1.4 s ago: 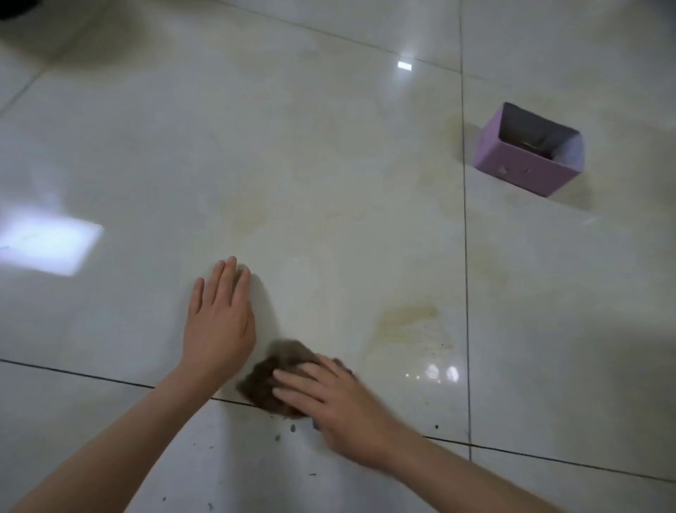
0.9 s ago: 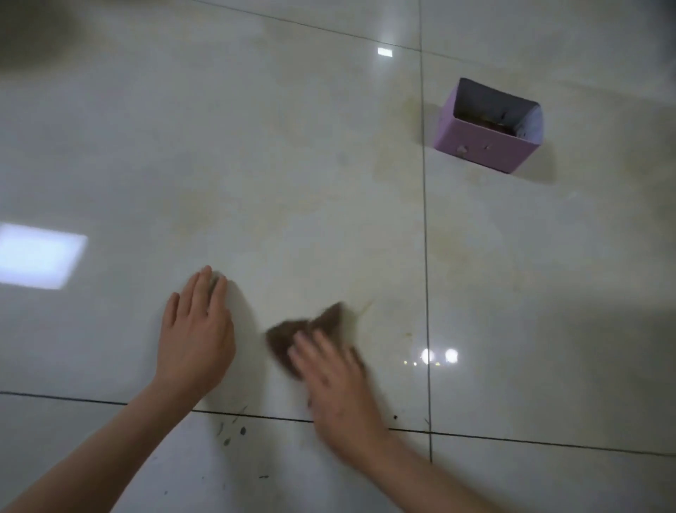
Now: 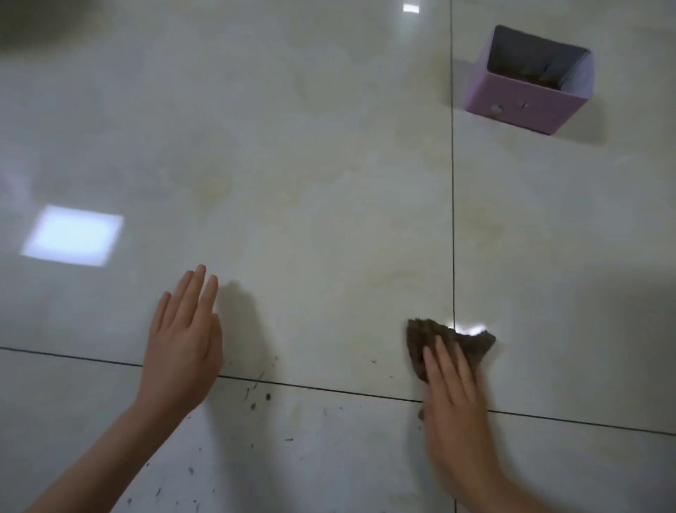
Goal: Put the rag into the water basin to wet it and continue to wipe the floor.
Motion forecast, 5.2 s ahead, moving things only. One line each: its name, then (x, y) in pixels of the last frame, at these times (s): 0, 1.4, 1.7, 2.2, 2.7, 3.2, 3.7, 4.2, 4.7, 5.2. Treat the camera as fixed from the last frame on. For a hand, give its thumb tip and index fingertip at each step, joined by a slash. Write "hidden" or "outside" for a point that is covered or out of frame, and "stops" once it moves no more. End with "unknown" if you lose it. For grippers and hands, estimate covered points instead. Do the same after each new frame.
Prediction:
brown cleaning rag: (441, 349) (250, 324) (148, 398) (114, 487) (183, 404) (266, 499) outside outside (160, 440) (613, 131)
left hand: (209, 318)/(207, 280) (131, 422)/(108, 381) (26, 465)/(1, 416) outside outside/(20, 509) outside outside outside (18, 476)/(59, 419) (395, 143)/(402, 134)
right hand: (432, 400)/(427, 353) (250, 379)/(248, 336) (167, 406)/(154, 392) outside/(123, 487) (183, 454)/(183, 427) outside/(246, 482) outside/(57, 512) outside (165, 428)/(123, 432) (584, 121)/(620, 75)

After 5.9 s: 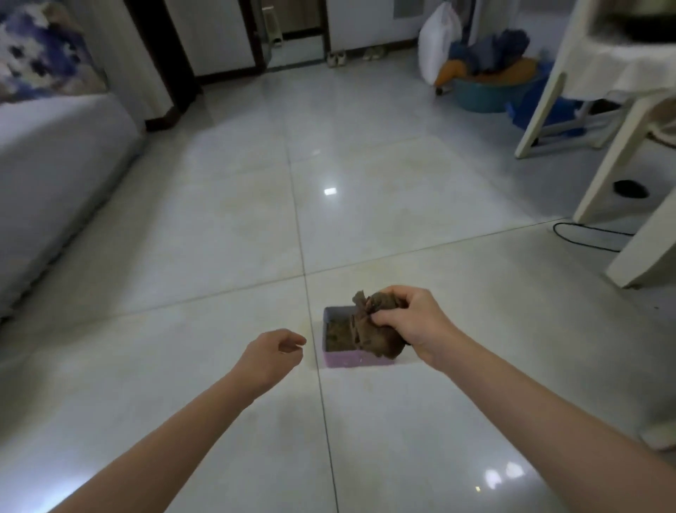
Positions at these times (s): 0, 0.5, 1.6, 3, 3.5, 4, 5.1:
brown cleaning rag: (378, 326) (350, 308) (345, 277) (352, 276) (357, 281) (380, 307) (401, 487)
left hand: (299, 353)/(305, 343) (336, 311)/(347, 304) (328, 297)/(334, 277) (318, 249)/(324, 254) (324, 252)/(340, 239) (340, 320)/(346, 310) (334, 506)/(340, 506)
right hand: (370, 320)/(368, 305) (348, 299)/(345, 288) (356, 235)/(350, 235) (387, 229)/(383, 233) (389, 234)/(386, 240) (448, 251)/(441, 258) outside

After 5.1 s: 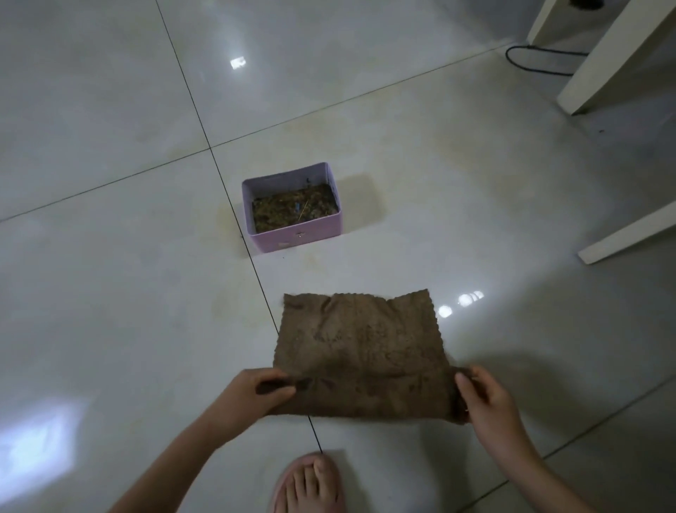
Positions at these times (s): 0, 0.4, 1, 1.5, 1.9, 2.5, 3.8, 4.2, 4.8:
brown cleaning rag: (362, 354) (365, 328) (347, 327) (299, 317) (366, 313) (398, 307) outside outside outside
left hand: (293, 390)/(300, 388) (294, 279)/(302, 275) (288, 359)/(294, 340) (215, 419)/(213, 390) (198, 467)/(178, 428) (180, 512)/(127, 495) outside outside outside
right hand: (457, 376)/(451, 382) (446, 293)/(441, 296) (394, 323)/(401, 315) (278, 367)/(282, 300) (353, 338)/(363, 317) (376, 346)/(397, 306) outside outside outside

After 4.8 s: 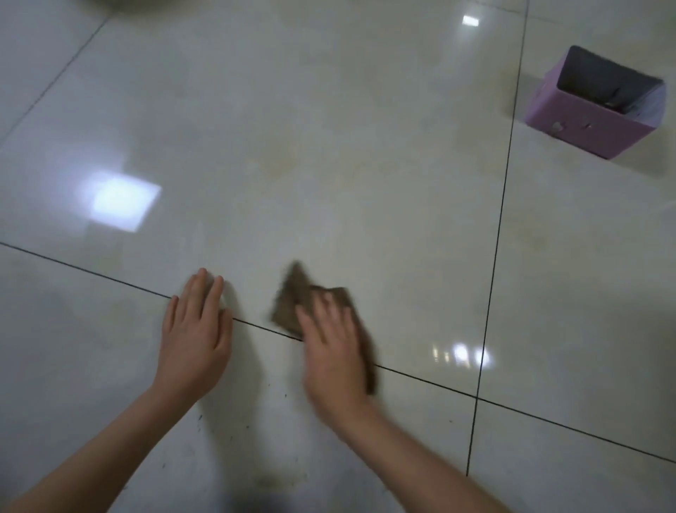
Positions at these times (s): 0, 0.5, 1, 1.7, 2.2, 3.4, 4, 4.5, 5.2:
brown cleaning rag: (317, 315) (439, 337) (303, 248) (83, 143) (37, 278) (206, 345) (169, 397) (110, 413) (322, 404)
left hand: (226, 311)/(219, 278) (203, 314)/(210, 290) (88, 305)/(90, 274) outside outside (35, 358)/(57, 331) (38, 375)/(66, 350) (1, 385)/(24, 359) (90, 380)/(111, 363)
right hand: (319, 338)/(307, 306) (422, 352)/(418, 339) (304, 274)/(293, 251) (99, 159)/(85, 141) (18, 308)/outside (204, 369)/(182, 353) (158, 404)/(173, 333) (115, 446)/(86, 380) (327, 425)/(315, 391)

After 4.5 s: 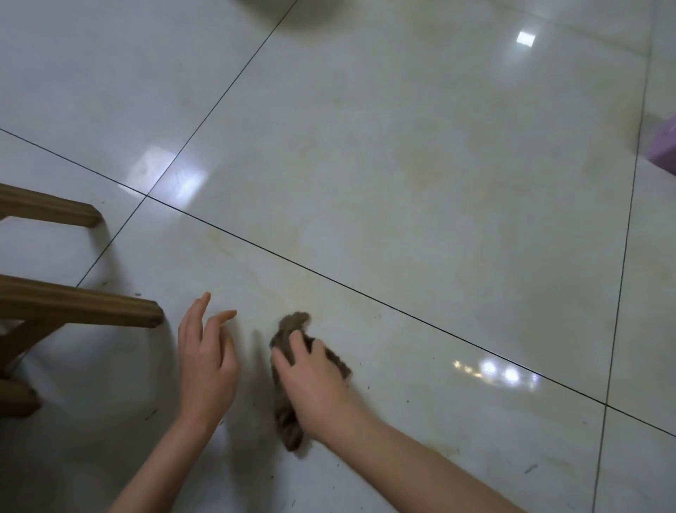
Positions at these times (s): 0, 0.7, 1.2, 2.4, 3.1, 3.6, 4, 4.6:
brown cleaning rag: (298, 372) (486, 388) (421, 382) (449, 435) (440, 358) (315, 371) (313, 396) (447, 394)
left hand: (219, 337)/(233, 318) (293, 342)/(306, 330) (334, 346)/(330, 323) (379, 356)/(357, 319) (351, 347)/(348, 308) (264, 322)/(244, 290) (265, 331)/(246, 300) (374, 320)/(363, 283)
right hand: (304, 399)/(278, 342) (493, 407)/(478, 377) (373, 394)/(379, 353) (415, 446)/(420, 409) (436, 382)/(425, 352) (328, 390)/(299, 375) (306, 435)/(281, 406) (439, 426)/(421, 391)

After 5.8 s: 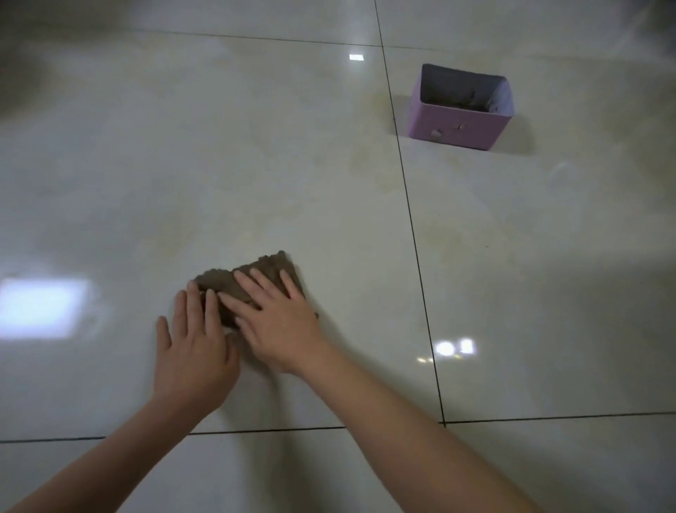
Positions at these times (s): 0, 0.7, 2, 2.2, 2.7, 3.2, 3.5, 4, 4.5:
brown cleaning rag: (254, 291) (370, 246) (426, 264) (328, 218) (218, 399) (384, 333) (332, 391) (251, 425) (251, 429)
left hand: (232, 326)/(206, 283) (288, 315)/(236, 274) (143, 401)/(143, 375) (138, 402)/(150, 364) (103, 455)/(106, 399) (163, 442)/(173, 399) (152, 445)/(171, 412) (132, 442)/(155, 409) (152, 400)/(176, 370)
right hand: (237, 319)/(223, 292) (368, 270)/(362, 243) (397, 265)/(398, 237) (297, 222)/(299, 197) (235, 406)/(204, 412) (378, 366)/(366, 312) (346, 418)/(307, 349) (249, 465)/(231, 413) (258, 431)/(239, 410)

